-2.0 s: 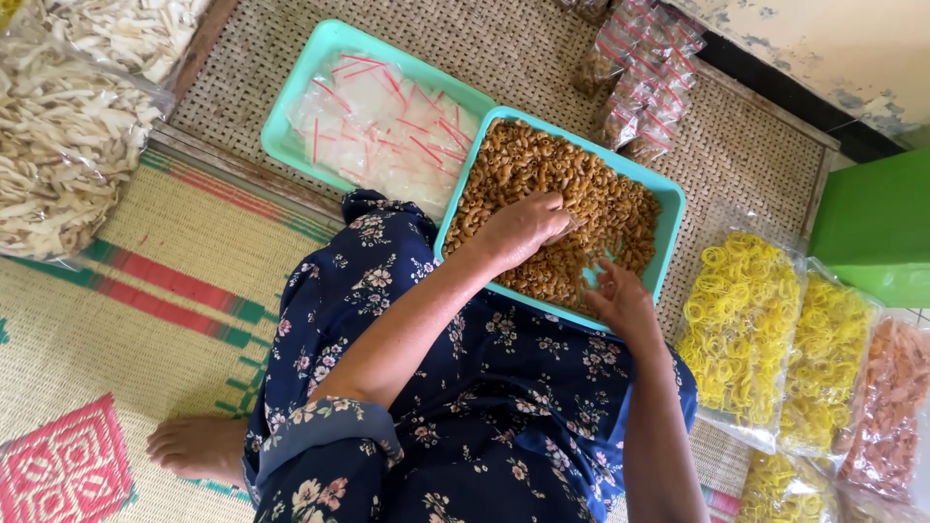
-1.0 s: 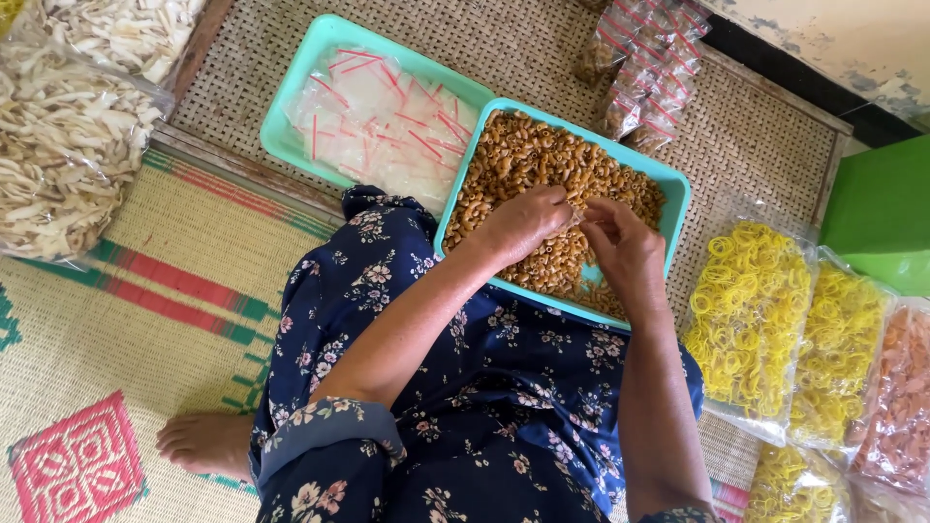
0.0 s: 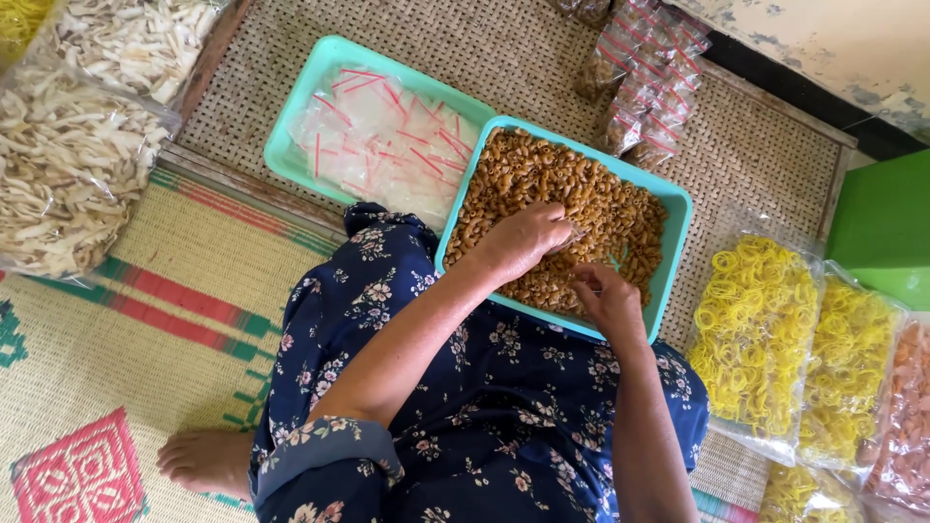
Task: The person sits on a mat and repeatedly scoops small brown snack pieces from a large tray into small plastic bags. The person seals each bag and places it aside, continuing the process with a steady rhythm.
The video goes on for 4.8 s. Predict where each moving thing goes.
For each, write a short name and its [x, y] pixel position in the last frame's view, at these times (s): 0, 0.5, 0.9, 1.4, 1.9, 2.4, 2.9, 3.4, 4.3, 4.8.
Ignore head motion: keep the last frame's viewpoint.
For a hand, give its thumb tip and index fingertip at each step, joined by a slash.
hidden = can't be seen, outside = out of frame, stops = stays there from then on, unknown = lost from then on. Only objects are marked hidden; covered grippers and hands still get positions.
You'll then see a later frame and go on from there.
right hand: [570, 287]/[575, 270] [586, 238]/[592, 215] [585, 274]/[602, 246] [590, 260]/[589, 247] [599, 268]/[611, 241] [567, 287]/[576, 261] [592, 256]/[593, 249] [603, 292]/[617, 264] [558, 286]/[569, 264] [581, 273]/[586, 252]

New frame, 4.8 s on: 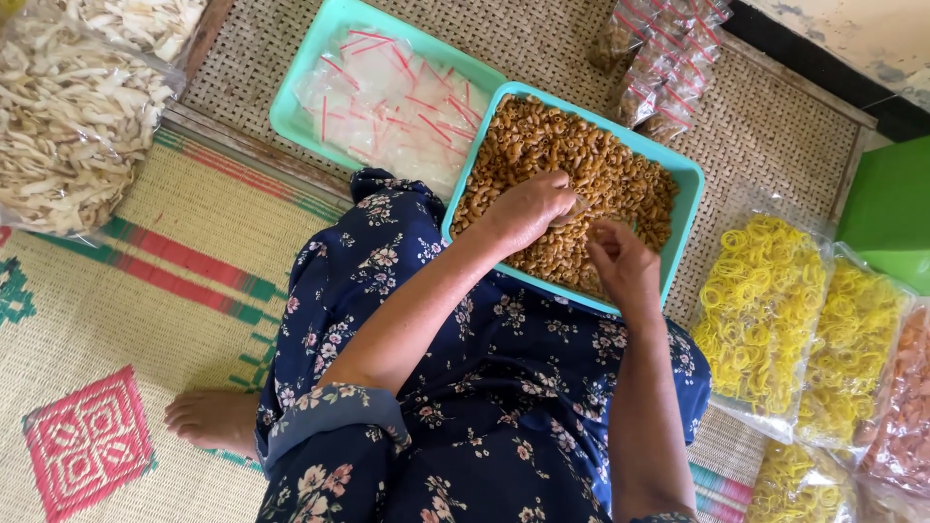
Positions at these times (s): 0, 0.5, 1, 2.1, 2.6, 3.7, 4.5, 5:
right hand: [586, 249]/[593, 227] [605, 232]/[614, 206] [575, 260]/[579, 244] [582, 287]/[597, 258] [578, 268]/[580, 260] [578, 250]/[580, 236] [584, 262]/[584, 246] [593, 206]/[586, 190]

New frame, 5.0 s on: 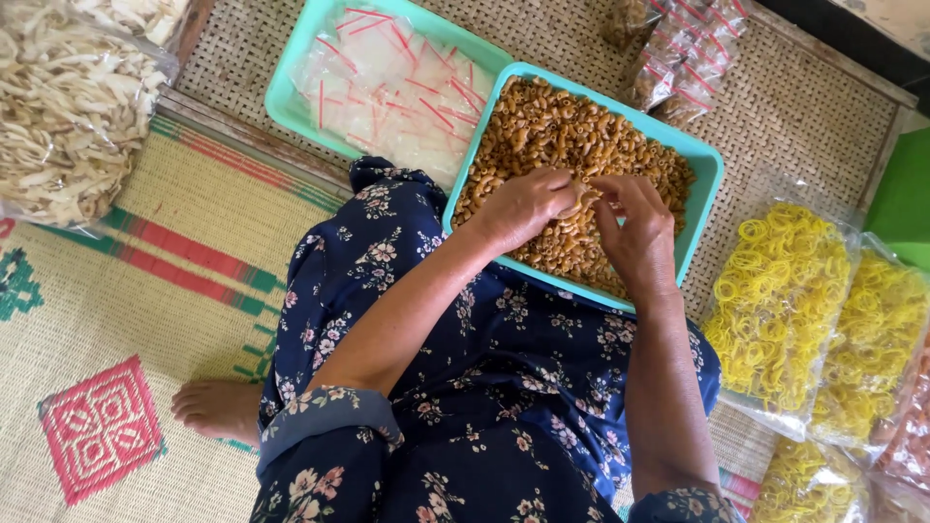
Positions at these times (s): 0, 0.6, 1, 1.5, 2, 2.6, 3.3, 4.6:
small clear zip bag with red seal: [578, 200] [573, 203] [578, 185] [580, 185] [583, 186] [587, 189] [598, 182] [615, 179]
left hand: [561, 194]/[568, 206] [564, 198]/[567, 203] [573, 168]/[586, 167] [585, 175]/[584, 160] [588, 163]/[590, 160] [588, 156]/[593, 163] [603, 188]/[596, 166] [585, 209]/[581, 150]
right hand: [601, 198]/[593, 181] [575, 213]/[578, 190] [579, 191]/[591, 184] [589, 177]/[599, 170] [590, 176]/[595, 170] [601, 169]/[602, 173] [622, 170]/[616, 173] [650, 176]/[652, 166]

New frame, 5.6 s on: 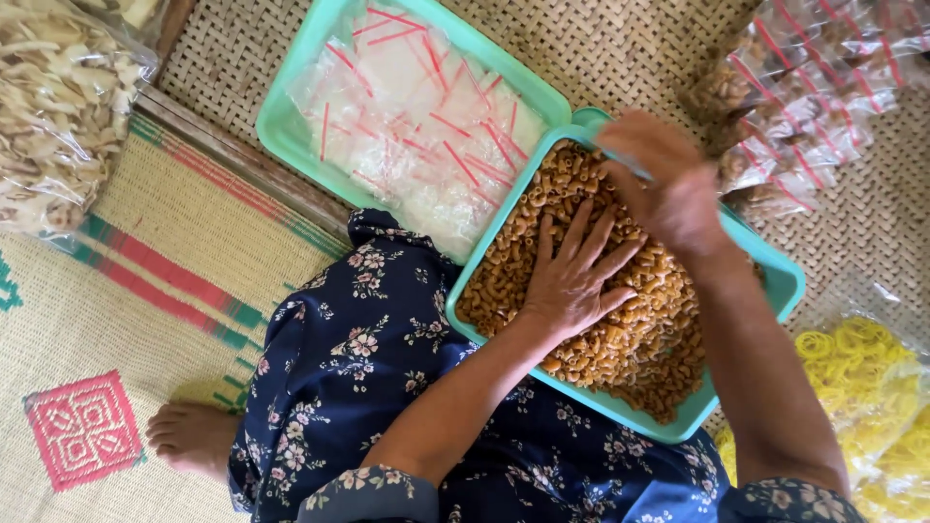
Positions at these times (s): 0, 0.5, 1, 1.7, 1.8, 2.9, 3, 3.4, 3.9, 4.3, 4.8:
small clear zip bag with red seal: hidden hidden hidden [344, 111] [391, 133] [574, 381] [577, 374] [580, 381] [592, 389] [556, 400] [558, 401]
left hand: [631, 287]/[637, 237] [602, 314]/[618, 307] [394, 161]/[404, 130] [338, 125]/[332, 122] [377, 147]/[370, 138] [583, 400]/[572, 377] [585, 386]/[572, 366] [584, 373]/[581, 359] [588, 395]/[584, 382] [588, 404]/[573, 382] [579, 407]/[572, 390]
right hand: [601, 157]/[592, 138] [633, 281]/[631, 262] [687, 347]/[681, 336] [680, 347]/[671, 335] [681, 349]/[672, 339] [595, 390]/[605, 387] [598, 390]/[610, 391] [627, 404]/[635, 386] [622, 400]/[633, 384] [578, 418]/[590, 398] [579, 419]/[589, 412]

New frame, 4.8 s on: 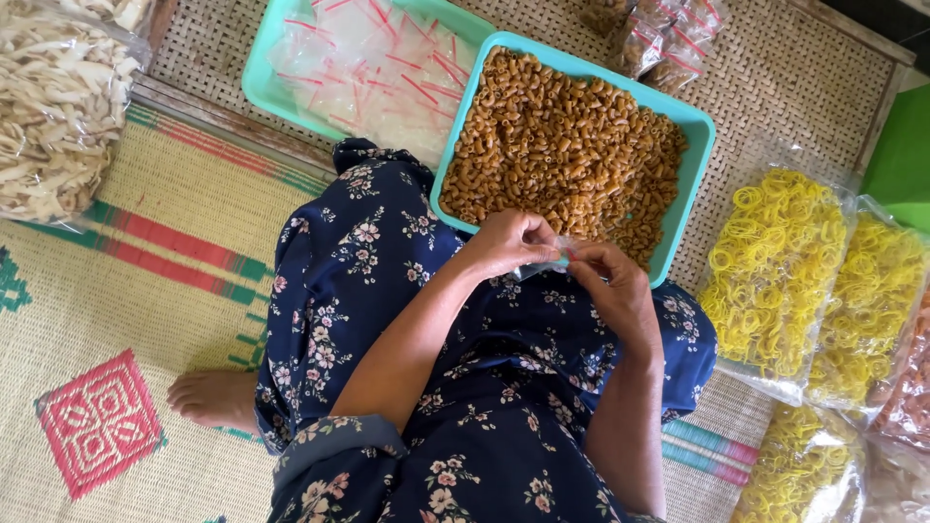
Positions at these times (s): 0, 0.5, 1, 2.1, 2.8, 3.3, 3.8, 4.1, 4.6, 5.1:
small clear zip bag with red seal: [545, 259] [567, 248] [564, 240] [554, 177] [575, 174] [553, 174] [557, 182] stops
left hand: [563, 257]/[554, 249] [536, 248]/[544, 229] [546, 242]/[554, 234] [531, 181]/[539, 184] [549, 183]/[563, 185] [531, 182]/[533, 185] [535, 185]/[537, 190] [538, 185]/[545, 190] stops
right hand: [565, 265]/[572, 258] [594, 257]/[599, 254] [575, 244]/[574, 234] [577, 210]/[577, 192] [586, 172]/[579, 152] [591, 249]/[612, 209] [570, 218]/[570, 202] [602, 199]/[599, 187] [608, 201]/[617, 172] [568, 239]/[591, 200]

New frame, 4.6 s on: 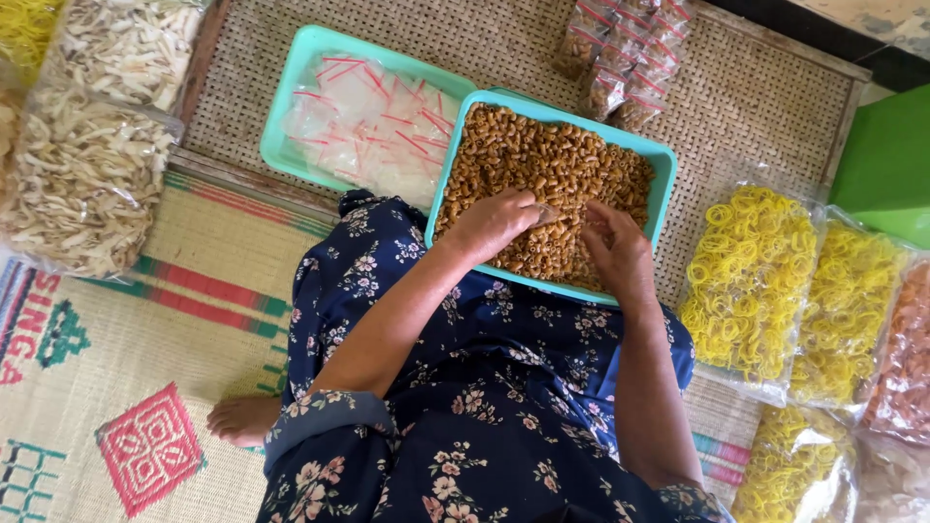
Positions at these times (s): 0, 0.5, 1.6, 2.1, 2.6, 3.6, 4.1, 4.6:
right hand: [583, 229]/[589, 203] [555, 261]/[573, 225] [576, 205]/[570, 196] [569, 238]/[580, 210] [579, 238]/[576, 228] [566, 257]/[578, 226] [576, 229]/[575, 221] [573, 236]/[581, 207]

